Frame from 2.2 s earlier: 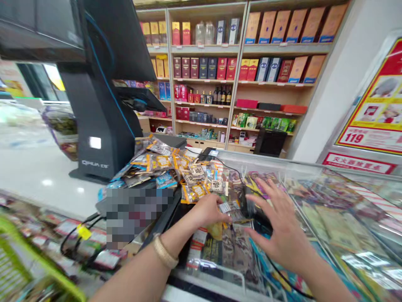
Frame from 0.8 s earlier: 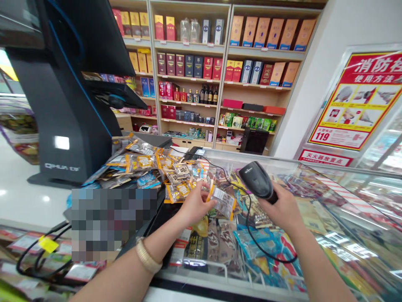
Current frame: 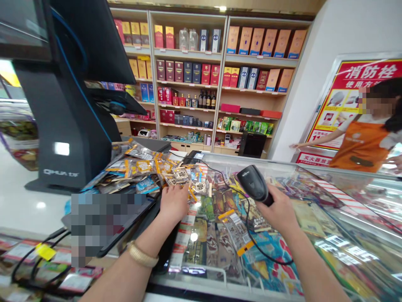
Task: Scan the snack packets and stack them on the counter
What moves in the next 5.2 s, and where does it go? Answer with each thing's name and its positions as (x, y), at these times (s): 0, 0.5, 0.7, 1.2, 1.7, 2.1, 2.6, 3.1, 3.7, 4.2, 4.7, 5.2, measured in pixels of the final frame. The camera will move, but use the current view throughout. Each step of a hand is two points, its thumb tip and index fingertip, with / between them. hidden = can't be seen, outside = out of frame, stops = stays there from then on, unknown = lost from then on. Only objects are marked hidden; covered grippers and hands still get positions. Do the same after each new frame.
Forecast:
black handheld barcode scanner: (254, 185) (247, 192) (241, 198) (233, 206) (231, 205) (233, 203) (247, 190) (246, 189) (246, 191) (235, 209) (237, 205) (247, 187)
orange-edged clear snack packet: (183, 191) (189, 181) (200, 188) (202, 187) (208, 190) (208, 190) (226, 223) (224, 233) stops
orange-edged clear snack packet: hidden hidden hidden hidden hidden hidden (173, 200) (168, 187) (189, 181) (187, 201) (193, 205) (209, 221)
left hand: (184, 203)/(188, 186) (191, 174)/(193, 173) (203, 183)/(202, 181) (197, 178)/(201, 178) (213, 197)/(208, 180) (210, 196)/(208, 181) (221, 219)/(223, 208) (167, 208)/(178, 199) (180, 171)/(179, 170) (199, 188)/(201, 195) (205, 189)/(206, 191) (204, 196)/(212, 184)
right hand: (257, 198)/(256, 189) (253, 204)/(249, 195) (248, 211)/(243, 203) (243, 218)/(236, 209) (243, 220)/(236, 213) (245, 220)/(237, 213) (253, 204)/(249, 195) (250, 203)/(248, 196) (250, 204)/(247, 196) (242, 221)/(236, 214) (243, 217)/(238, 210) (250, 201)/(249, 193)

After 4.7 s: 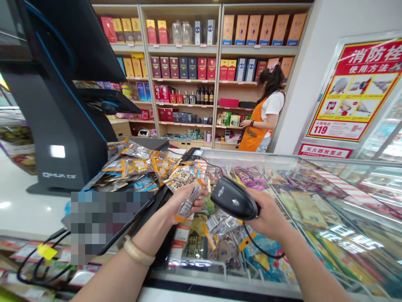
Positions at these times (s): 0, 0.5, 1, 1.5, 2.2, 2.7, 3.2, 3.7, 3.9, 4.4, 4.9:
black handheld barcode scanner: (234, 200) (245, 182) (242, 186) (236, 192) (232, 194) (242, 187) (240, 188) (235, 191) (235, 192) stops
orange-edged clear snack packet: (190, 201) (206, 216) stops
cream-edged clear snack packet: (180, 178) (180, 178) (185, 176) (196, 171) (206, 175) (219, 198) (225, 209) stops
cream-edged clear snack packet: hidden hidden hidden hidden (183, 175) (183, 175) (183, 175) (188, 170) (197, 170) (207, 174) (209, 176)
left hand: (202, 186)/(204, 187) (202, 192)/(211, 180) (198, 187)/(203, 190) (199, 177)/(195, 171) (208, 183)/(204, 176) (217, 195)/(219, 196) (188, 189)/(189, 176) (188, 167)/(188, 174) (195, 170)/(196, 175) (206, 180)/(204, 181) (209, 184)/(207, 182)
right hand: (240, 212)/(236, 204) (248, 195)/(247, 188) (249, 198)/(245, 188) (243, 204)/(238, 196) (238, 207)/(234, 200) (246, 200)/(242, 192) (246, 201)/(242, 193) (243, 204)/(239, 197) (243, 205)/(237, 197) stops

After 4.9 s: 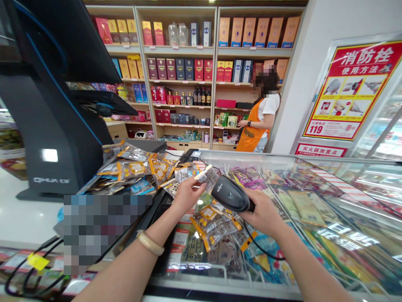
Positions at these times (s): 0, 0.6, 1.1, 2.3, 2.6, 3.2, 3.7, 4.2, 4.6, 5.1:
black handheld barcode scanner: (231, 195) (241, 187) (240, 187) (236, 191) (233, 193) (229, 196) (239, 187) (237, 188) stops
cream-edged clear snack packet: (208, 178) (217, 199) (217, 199) (217, 199) (217, 199) hidden hidden hidden hidden hidden
cream-edged clear snack packet: (172, 188) (172, 188) (172, 186) (193, 173) (201, 173) (204, 177) (216, 194) (222, 202) stops
orange-edged clear snack packet: hidden (184, 175) (184, 175) (184, 175) (184, 175) (184, 175) (184, 175) (184, 175) (185, 177) (191, 181)
left hand: (208, 185)/(206, 184) (201, 192)/(204, 182) (185, 195)/(184, 190) (190, 172)/(189, 172) (197, 174)/(194, 173) (203, 186)/(201, 184) (213, 192)/(210, 184) (194, 190)/(191, 180) (191, 190)/(191, 188) (189, 188)/(185, 175)
right hand: (240, 208)/(234, 199) (246, 199)/(245, 194) (247, 200)/(242, 192) (242, 204)/(238, 197) (243, 205)/(236, 195) (240, 210)/(234, 204) (246, 201)/(241, 191) (246, 202)/(239, 192) stops

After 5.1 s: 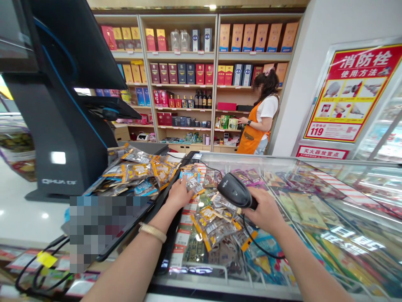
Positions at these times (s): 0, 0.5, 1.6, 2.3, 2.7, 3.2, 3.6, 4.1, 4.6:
orange-edged clear snack packet: (193, 183) (193, 178) (217, 202) (217, 202) (217, 202) (217, 202) (217, 202) hidden hidden
blue-edged clear snack packet: (195, 177) (195, 177) (195, 177) (191, 175) (193, 171) (207, 171) (206, 171) (212, 194) (212, 194)
left hand: (191, 190)/(186, 177) (191, 180)/(186, 174) (203, 193)/(206, 189) (191, 188)/(198, 175) (193, 174)/(194, 177) (203, 173)/(198, 170) (202, 172)/(198, 169) (201, 176)/(199, 172) unknown

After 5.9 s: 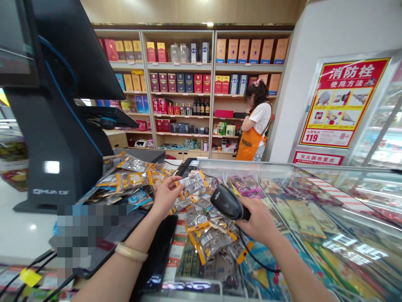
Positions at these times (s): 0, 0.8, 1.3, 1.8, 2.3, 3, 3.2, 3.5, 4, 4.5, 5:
black handheld barcode scanner: (229, 203) (230, 201) (235, 196) (235, 198) (229, 206) (234, 199) (235, 199) (234, 199) (230, 198) (228, 200) (224, 206)
orange-edged clear snack packet: (193, 184) (198, 193) (204, 224) (204, 224) (204, 224) (204, 224) hidden hidden hidden hidden hidden
orange-edged clear snack packet: (182, 203) (182, 203) (183, 202) (181, 186) (188, 192) (203, 206) (205, 229) stops
orange-edged clear snack packet: hidden hidden hidden hidden hidden hidden hidden (134, 180) (137, 177) (161, 172) (189, 188)
left hand: (187, 184)/(183, 180) (193, 187)/(191, 183) (184, 198)/(183, 189) (180, 196)/(178, 183) unknown
right hand: (238, 217)/(232, 205) (240, 214)/(235, 205) (242, 210)/(239, 202) (242, 210)/(238, 201) (236, 217)/(231, 206) (242, 211)/(237, 201) (242, 211)/(238, 200) (242, 211)/(237, 200) (240, 211)/(233, 201) (238, 212)/(231, 201) (233, 217)/(228, 207)

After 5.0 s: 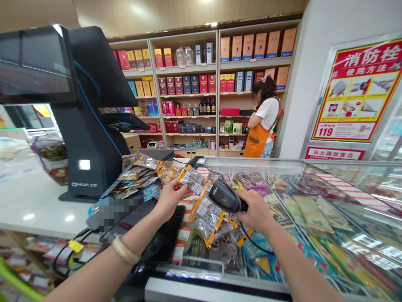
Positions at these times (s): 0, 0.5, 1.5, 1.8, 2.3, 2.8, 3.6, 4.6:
black handheld barcode scanner: (226, 197) (224, 199) (238, 189) (236, 191) (235, 192) (231, 197) (228, 197) (239, 188)
orange-edged clear snack packet: (193, 180) (201, 185) (223, 215) (223, 215) (223, 215) (223, 215) (223, 215) hidden
orange-edged clear snack packet: hidden hidden hidden (133, 176) (137, 175) (148, 182) (191, 192) (222, 208)
left hand: (192, 185)/(188, 186) (199, 192)/(194, 192) (147, 185)/(147, 178) (134, 178)/(128, 171) (134, 177)/(133, 173) (149, 188)/(155, 175) (179, 203)/(185, 189) (145, 184)/(144, 175)
right hand: (234, 208)/(229, 199) (232, 211)/(227, 202) (247, 198)/(242, 187) (246, 200)/(240, 189) (245, 201)/(238, 191) (240, 206)/(233, 195) (237, 206)/(231, 195) (246, 198)/(243, 188)

